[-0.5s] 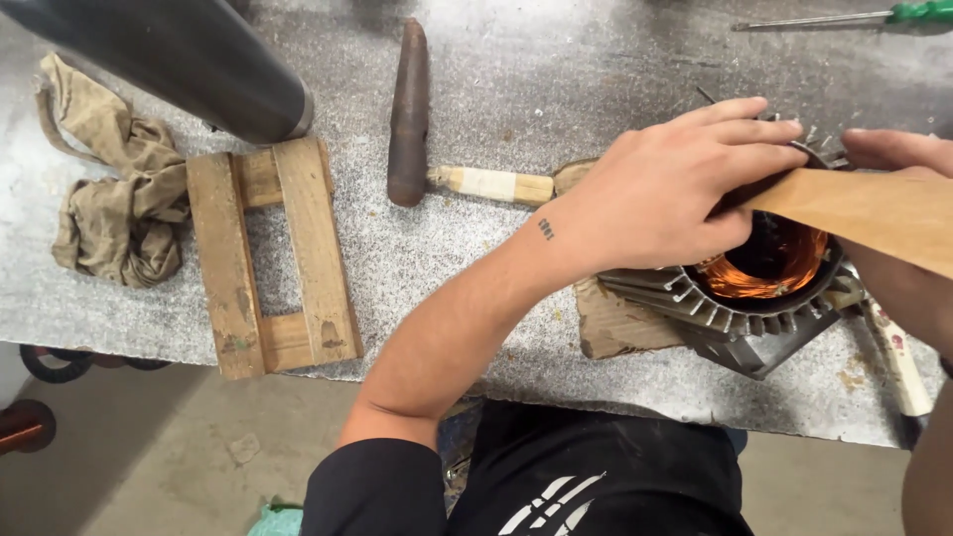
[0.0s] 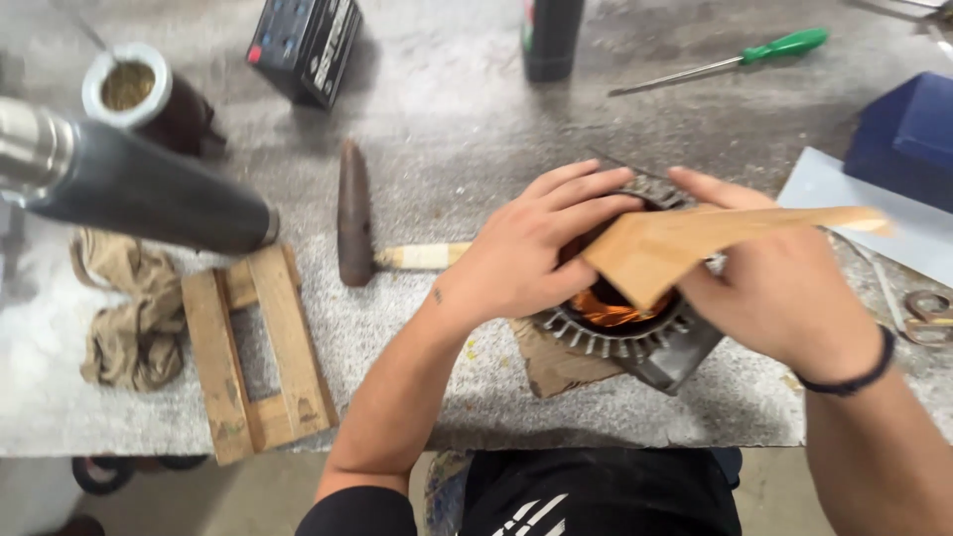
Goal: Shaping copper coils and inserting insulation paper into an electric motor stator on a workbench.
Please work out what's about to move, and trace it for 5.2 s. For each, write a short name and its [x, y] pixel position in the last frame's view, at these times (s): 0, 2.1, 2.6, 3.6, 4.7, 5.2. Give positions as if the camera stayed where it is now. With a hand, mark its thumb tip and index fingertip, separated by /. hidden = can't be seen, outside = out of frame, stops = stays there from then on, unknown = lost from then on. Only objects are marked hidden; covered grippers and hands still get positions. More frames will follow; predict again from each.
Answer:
brown insulation paper sheet: [692, 241] [675, 264] [679, 244] [631, 197] [685, 205] [657, 201]
left hand: [592, 257]/[636, 202] [658, 252]/[674, 206] [586, 294]/[642, 216] [578, 238]/[547, 248] [579, 252]/[632, 191] [579, 245]/[620, 182]
right hand: [673, 253]/[657, 216] [679, 374]/[684, 388] [669, 417]/[743, 309] [653, 226]/[648, 211] [650, 362]/[721, 244] [651, 339]/[691, 203]

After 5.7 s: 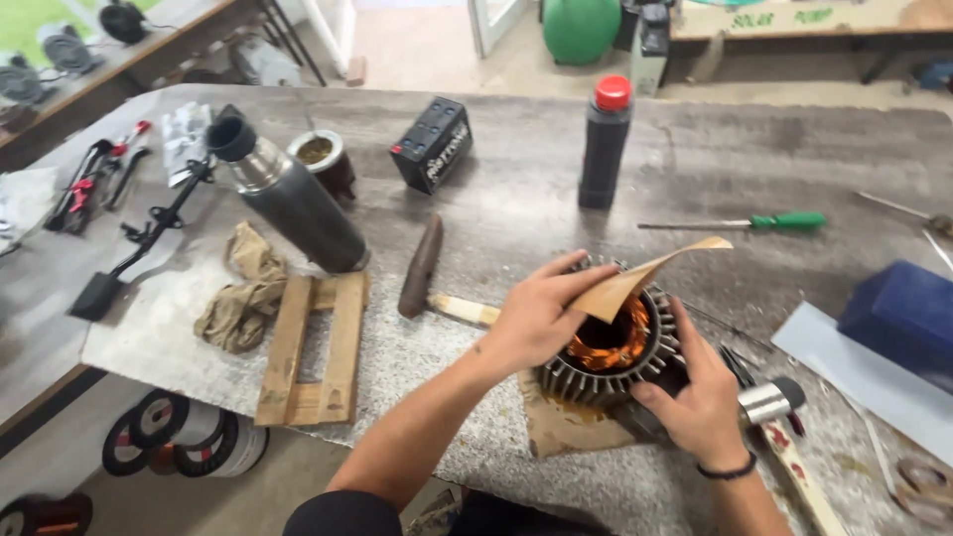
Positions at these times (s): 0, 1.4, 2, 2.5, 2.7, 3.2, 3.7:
left hand: [584, 302]/[616, 264] [602, 302]/[623, 274] [583, 313]/[619, 253] [578, 320]/[622, 281] [581, 311]/[620, 279] [567, 309]/[598, 259] [546, 265]/[587, 263]
right hand: [638, 389]/[674, 300] [674, 429]/[681, 408] [606, 308]/[624, 246] [609, 302]/[624, 255] [621, 304]/[629, 258] [736, 437]/[737, 413] [711, 478]/[707, 469]

